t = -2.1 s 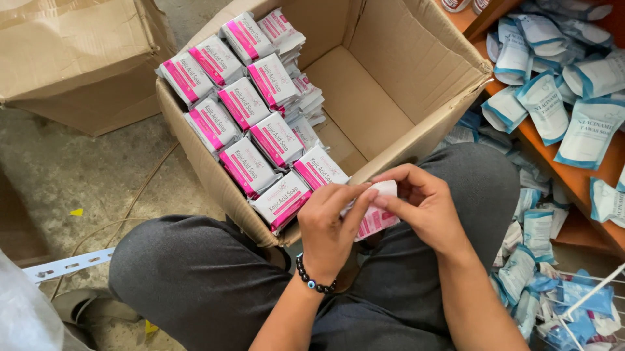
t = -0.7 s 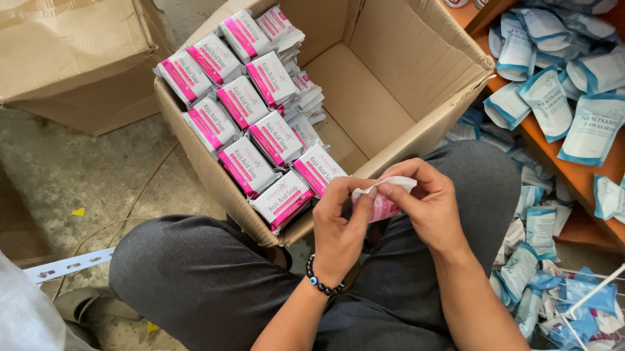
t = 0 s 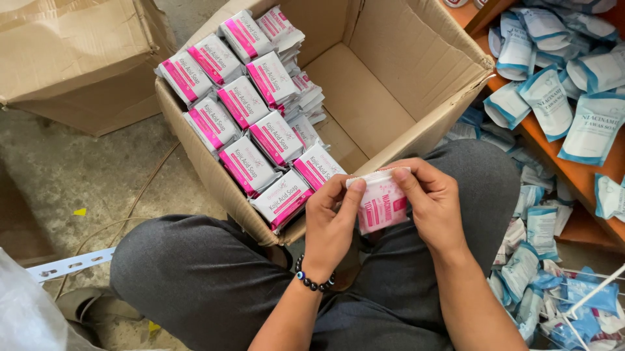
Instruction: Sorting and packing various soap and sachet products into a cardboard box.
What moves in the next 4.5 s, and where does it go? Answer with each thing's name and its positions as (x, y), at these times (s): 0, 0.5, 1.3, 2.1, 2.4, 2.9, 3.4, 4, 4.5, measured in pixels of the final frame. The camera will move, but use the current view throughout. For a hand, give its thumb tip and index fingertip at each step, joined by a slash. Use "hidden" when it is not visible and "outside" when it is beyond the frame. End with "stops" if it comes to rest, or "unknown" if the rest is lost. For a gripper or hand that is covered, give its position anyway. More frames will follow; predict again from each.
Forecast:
pink and white niacinamide soap packet: (381, 201) (382, 202) (345, 161) (359, 161) (376, 168) (374, 169) (361, 97) (350, 43) (334, 54)
left hand: (359, 184)/(365, 189) (367, 191)/(370, 191) (356, 183)/(335, 155) (367, 194)/(353, 160) (383, 204)/(373, 169) (372, 185)/(364, 170) (348, 101)/(336, 88) (333, 34)/(324, 28) (323, 34)/(314, 33)
right hand: (399, 171)/(388, 171) (399, 171)/(390, 170) (380, 183)/(376, 189) (396, 179)/(395, 175) (390, 183)/(389, 163) (391, 182)/(385, 161) (390, 109)/(377, 91) (370, 42)/(360, 37) (345, 52)/(342, 50)

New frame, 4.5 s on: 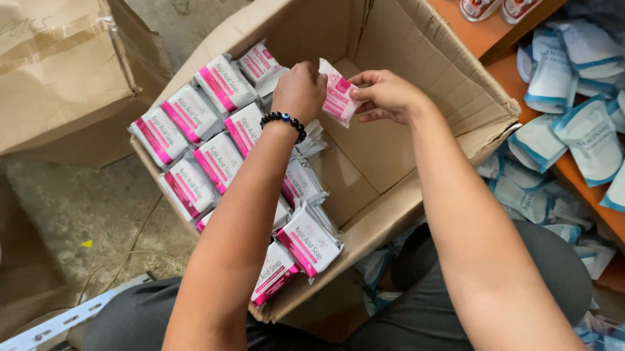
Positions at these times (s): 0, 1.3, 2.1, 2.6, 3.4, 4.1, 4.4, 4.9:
pink and white niacinamide soap packet: (337, 94) (346, 89) (353, 167) (350, 169) (349, 167) (339, 163) stops
left hand: (323, 75)/(313, 72) (329, 78)/(330, 65) (355, 134)/(336, 142) (355, 135)/(343, 152) (355, 130)/(342, 148) (399, 89)/(402, 75) (540, 257)/(537, 249) (588, 342)/(587, 326)
right hand: (350, 91)/(346, 87) (354, 99)/(351, 94) (363, 158)/(368, 156) (358, 168)/(360, 167) (361, 137)/(362, 142) outside outside outside

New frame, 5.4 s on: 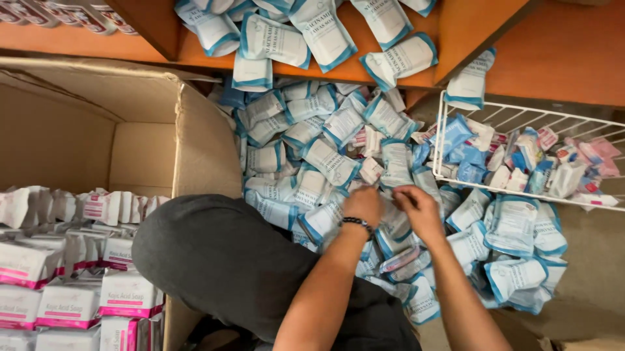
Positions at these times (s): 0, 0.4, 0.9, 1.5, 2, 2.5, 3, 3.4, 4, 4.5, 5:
wrapped kojic acid soap bar: hidden hidden (332, 201) (340, 197) (347, 249) (333, 318) (177, 340) (144, 343) outside (36, 275) (69, 266)
left hand: (375, 196)/(373, 193) (349, 210)/(335, 195) (364, 231)/(354, 221) (372, 225)/(358, 208) (344, 273)/(347, 249) outside/(315, 307) outside/(121, 348) outside/(94, 344) outside outside outside/(9, 279)
right hand: (398, 195)/(395, 192) (358, 191)/(355, 188) (338, 197)/(345, 184) (348, 208)/(353, 193) (378, 260)/(377, 246) (340, 300)/(326, 243) (204, 335)/(197, 304) (160, 335)/(161, 316) outside (60, 267)/(60, 252) (99, 259)/(101, 252)

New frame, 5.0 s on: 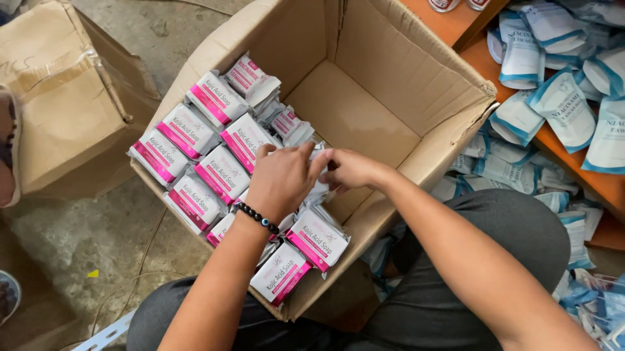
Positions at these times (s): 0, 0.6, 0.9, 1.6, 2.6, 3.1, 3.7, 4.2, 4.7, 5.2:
wrapped kojic acid soap bar: (317, 171) (317, 185) (310, 183) (300, 180) (297, 191) stops
left hand: (328, 155)/(311, 156) (308, 160)/(315, 150) (313, 144)/(313, 145) (296, 146)/(297, 141) (299, 157)/(297, 146) (300, 167)/(297, 148) (300, 146)/(303, 147) (322, 255)/(324, 226) outside/(512, 336) (545, 341)/(557, 322)
right hand: (322, 179)/(322, 173) (322, 182)/(318, 175) (316, 180)/(315, 175) (307, 180)/(309, 166) (308, 198)/(301, 172) (308, 198)/(295, 174) (330, 165)/(330, 163) (407, 175)/(393, 172) (623, 269)/outside (613, 319)/(612, 316)

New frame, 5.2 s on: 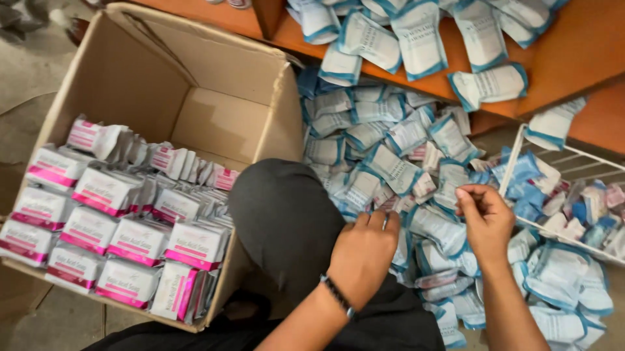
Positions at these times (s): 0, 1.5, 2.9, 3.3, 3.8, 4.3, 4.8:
pink and white niacinamide soap packet: (424, 185) (424, 185) (443, 209) (451, 188) (430, 224) (400, 248) (384, 223)
left hand: (387, 239)/(392, 220) (395, 228)/(385, 218) (433, 197)/(429, 199) (452, 176)/(435, 179) (406, 206)/(404, 216) (378, 260)/(372, 232) (368, 249)/(356, 206)
right hand: (461, 194)/(461, 192) (397, 204)/(404, 210) (450, 217)/(444, 210) (465, 186)/(451, 181) (466, 211)/(436, 207) (451, 219)/(416, 213) (429, 201)/(417, 191)

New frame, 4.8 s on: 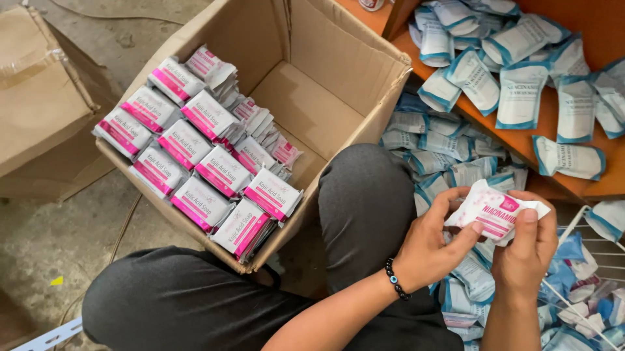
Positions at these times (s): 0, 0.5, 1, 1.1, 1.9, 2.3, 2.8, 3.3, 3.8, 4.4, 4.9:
pink and white niacinamide soap packet: (494, 213) (497, 210) (502, 216) (493, 215) (392, 176) (336, 147) (300, 125) (290, 93) (256, 98) (242, 104) (238, 99)
left hand: (481, 226)/(470, 190) (467, 214)/(474, 188) (471, 220)/(480, 197) (469, 222)/(470, 197) (373, 206)/(361, 162) (324, 169)/(315, 140) (295, 141)/(296, 134) (295, 97)/(293, 100) (265, 105)/(266, 106) (251, 112)/(248, 116) (243, 112)/(231, 114)
right hand: (532, 211)/(517, 201) (529, 215)/(513, 199) (533, 217)/(514, 204) (525, 218)/(511, 205) (390, 193)/(415, 134) (331, 140)/(336, 114) (300, 101)/(306, 105) (280, 73)/(285, 75) (258, 80)/(261, 81) (248, 86)/(251, 86) (248, 93)/(251, 89)

